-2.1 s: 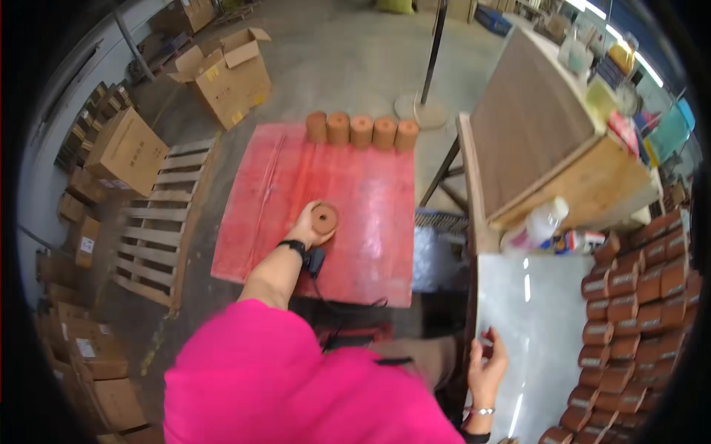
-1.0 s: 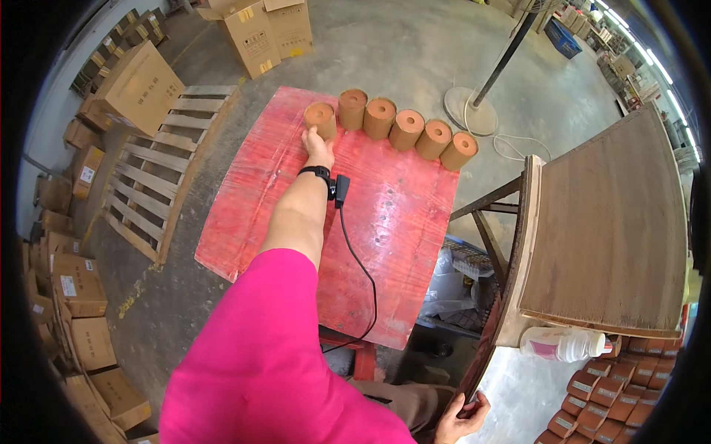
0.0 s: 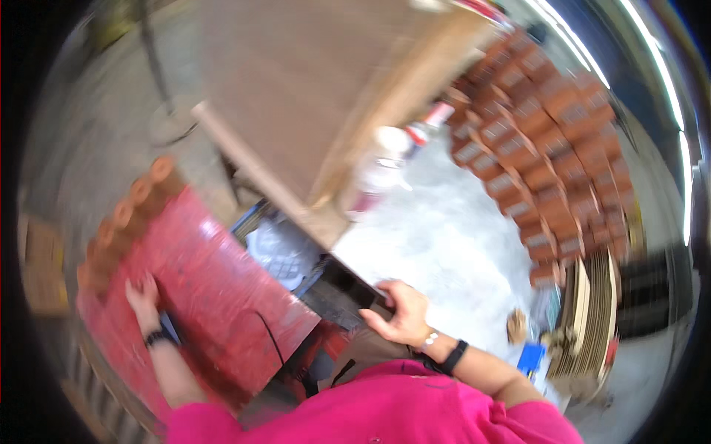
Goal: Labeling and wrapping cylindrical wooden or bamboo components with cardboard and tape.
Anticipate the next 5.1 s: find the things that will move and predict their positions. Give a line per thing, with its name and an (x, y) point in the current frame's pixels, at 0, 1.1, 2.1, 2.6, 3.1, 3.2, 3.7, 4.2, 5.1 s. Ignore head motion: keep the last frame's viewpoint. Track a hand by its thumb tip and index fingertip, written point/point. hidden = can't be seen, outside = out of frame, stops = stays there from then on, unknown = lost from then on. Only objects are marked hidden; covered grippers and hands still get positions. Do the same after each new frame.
brown cylinder with metal brackets: hidden (555, 277) (480, 321) (488, 316) (491, 316) (491, 316) (490, 316) (489, 315) (480, 309)
tan wiping cloth: (517, 326) (517, 326) (500, 314) (500, 328) (500, 340) (495, 345) (491, 346) (488, 355) (511, 312)
left hand: (129, 277)/(134, 275) (443, 299)/(436, 288) (478, 336)/(485, 298) (480, 333)/(496, 292) (478, 332)/(495, 303) (477, 332)/(495, 306) (476, 332)/(495, 309) (465, 332)/(492, 333) (485, 278)/(502, 285)
right hand: (364, 312)/(379, 288) (536, 278)/(548, 265) (490, 316)/(498, 305) (521, 313)/(524, 297) (495, 340)/(511, 309) (491, 346)/(506, 314) (487, 349)/(507, 313) (482, 353)/(509, 322) (499, 323)/(510, 304)

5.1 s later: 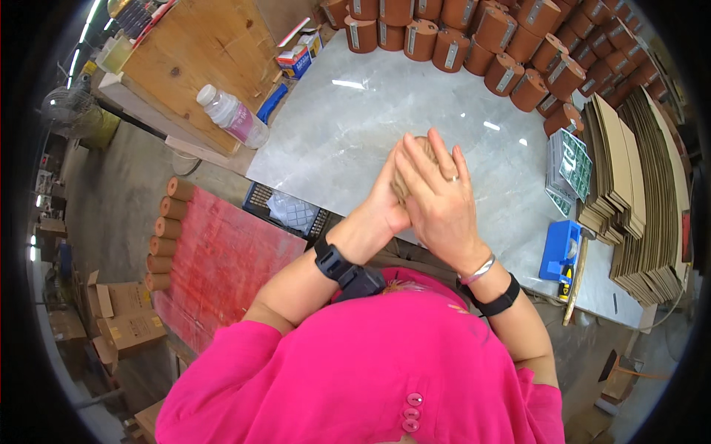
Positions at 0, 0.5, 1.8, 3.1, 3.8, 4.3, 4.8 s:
brown cylinder with metal brackets: (412, 178) (399, 143) (417, 193) (466, 182) (439, 173) (436, 164) (436, 164)
tan wiping cloth: (413, 162) (465, 190) (520, 199) (521, 213) stops
left hand: (396, 140)/(430, 139) (373, 119)/(416, 118) (389, 139)/(462, 170) (451, 200)/(451, 163) (413, 204)/(407, 150) (391, 212)/(384, 153) (383, 213)/(373, 157)
right hand: (418, 185)/(408, 153) (471, 208)/(464, 180) (523, 180)/(531, 176) (443, 211)/(458, 175) (614, 205)/(628, 193) (565, 191)/(574, 177) (582, 190)/(584, 193)

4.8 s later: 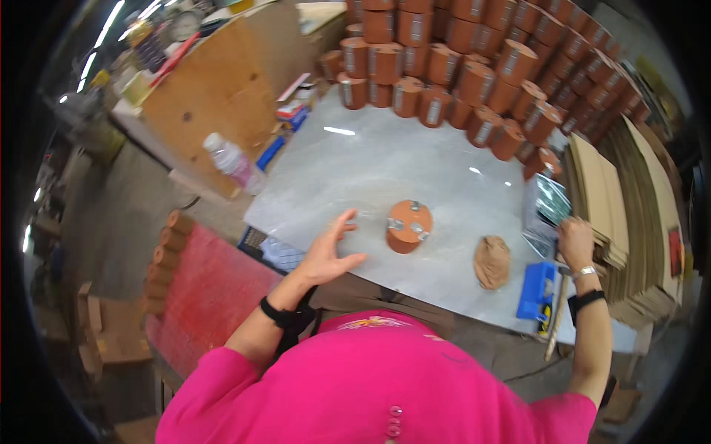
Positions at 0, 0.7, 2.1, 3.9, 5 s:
sheet of green labels: (552, 200) (447, 209) (381, 207) (284, 166) (284, 166)
small green label sticker: hidden hidden hidden (399, 237) (419, 239)
left hand: (364, 262)/(355, 211) (430, 222)/(447, 218) (407, 242)/(412, 232) (403, 248)/(407, 240) (400, 204)/(419, 217)
right hand: (559, 229)/(562, 232) (441, 260)/(446, 236) (431, 247)/(429, 239) (409, 244)/(413, 237) (428, 232)/(429, 239)

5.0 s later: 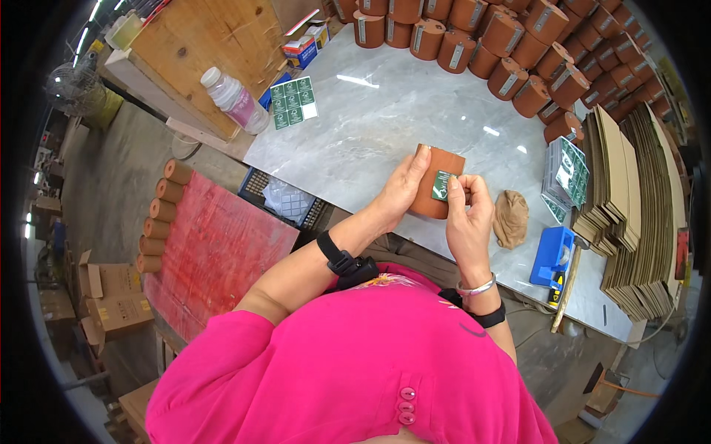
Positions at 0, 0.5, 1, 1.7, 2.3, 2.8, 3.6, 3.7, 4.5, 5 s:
brown cylinder with metal brackets: (437, 182) (435, 182) (435, 182) (440, 182) (429, 198) (387, 188) (391, 177) (386, 179) (423, 176) (419, 177)
small green label sticker: (441, 185) (440, 185) (439, 183) (443, 180) (420, 192) (381, 185) (389, 172) (387, 173) hidden hidden
cardboard wrapping strip: hidden hidden hidden hidden (629, 174) (629, 177) (427, 171) (423, 184) (417, 196) (413, 204)
left hand: (422, 146)/(439, 163) (421, 145)/(439, 165) (421, 145)/(440, 165) (435, 160)/(446, 166) (415, 201)/(432, 198) (373, 190)/(389, 181) (381, 179)/(402, 173) (379, 176)/(394, 169) (409, 201)/(420, 150) (419, 177)/(422, 151)
right hand: (452, 179)/(452, 187) (449, 178)/(450, 188) (447, 177)/(448, 187) (472, 176)/(485, 172) (576, 183)/(591, 185) (604, 180)/(621, 194) (419, 255)/(437, 208) (432, 254)/(430, 218) unknown

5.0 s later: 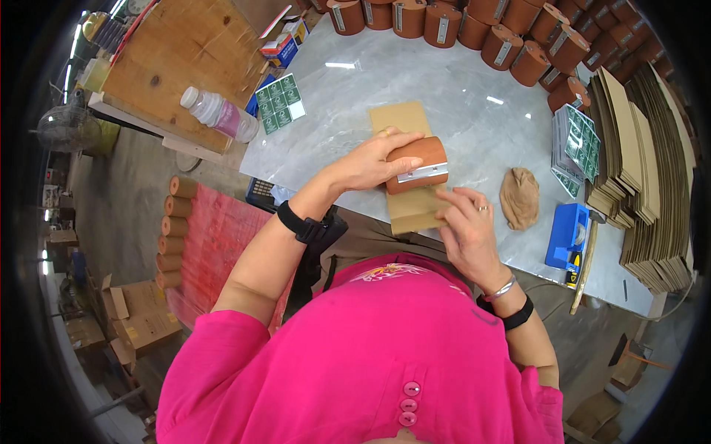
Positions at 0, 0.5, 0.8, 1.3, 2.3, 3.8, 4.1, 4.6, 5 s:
brown cylinder with metal brackets: (418, 165) (416, 161) (418, 162) (414, 170) (408, 142) (443, 199) (446, 189) (514, 202) (573, 220)
cardboard wrapping strip: (411, 198) (410, 166) (412, 167) (407, 174) (399, 136) (444, 200) (454, 195) (539, 216) (587, 228)
left hand: (418, 165)/(419, 136) (403, 138)/(418, 134) (413, 160)/(416, 143) (402, 152)/(411, 149) (357, 158)/(361, 153) (428, 200)/(450, 168) (426, 190)/(463, 181) (523, 221)/(522, 175) (577, 232)/(581, 205)
right hand: (447, 224)/(442, 213) (434, 162)/(443, 153) (427, 156)/(438, 142) (426, 146)/(431, 141) (386, 155)/(400, 118) (474, 183)/(459, 177) (459, 207)/(461, 180) (530, 236)/(558, 214) (563, 247)/(554, 253)

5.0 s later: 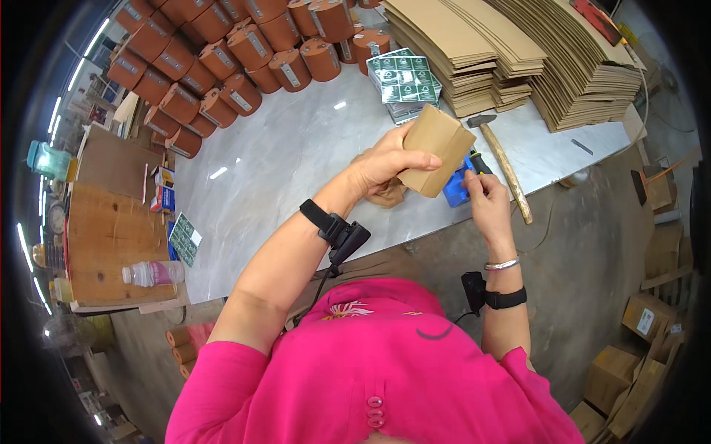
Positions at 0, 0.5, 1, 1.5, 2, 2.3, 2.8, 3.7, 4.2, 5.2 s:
brown cylinder with metal brackets: (434, 151) (436, 151) (437, 151) (429, 167) (364, 203) (255, 248) (237, 338) (259, 398) (244, 419) (228, 420)
cardboard wrapping strip: (434, 151) (436, 151) (437, 151) (430, 166) (367, 201) (261, 252) (234, 337) (261, 396) (246, 418) (230, 419)
piece of clear tape: hidden (474, 196) (458, 209) (437, 177) (369, 198) hidden hidden hidden hidden hidden
left hand: (439, 161)/(441, 129) (441, 167)/(442, 128) (442, 167)/(443, 129) (440, 195)/(426, 141) (344, 210)/(377, 161) (245, 273)/(267, 204) (224, 347)/(233, 327) (259, 403)/(264, 399) (247, 426)/(253, 420) (238, 414)/(243, 404)
right hand: (467, 175)/(467, 185) (477, 199)/(472, 213) (468, 207)/(472, 217) (440, 178)/(450, 186) (356, 209)/(399, 149) (271, 274)/(259, 175) (246, 282)/(218, 256) (240, 270)/(222, 260) (232, 284)/(225, 261) (247, 275)/(234, 248)

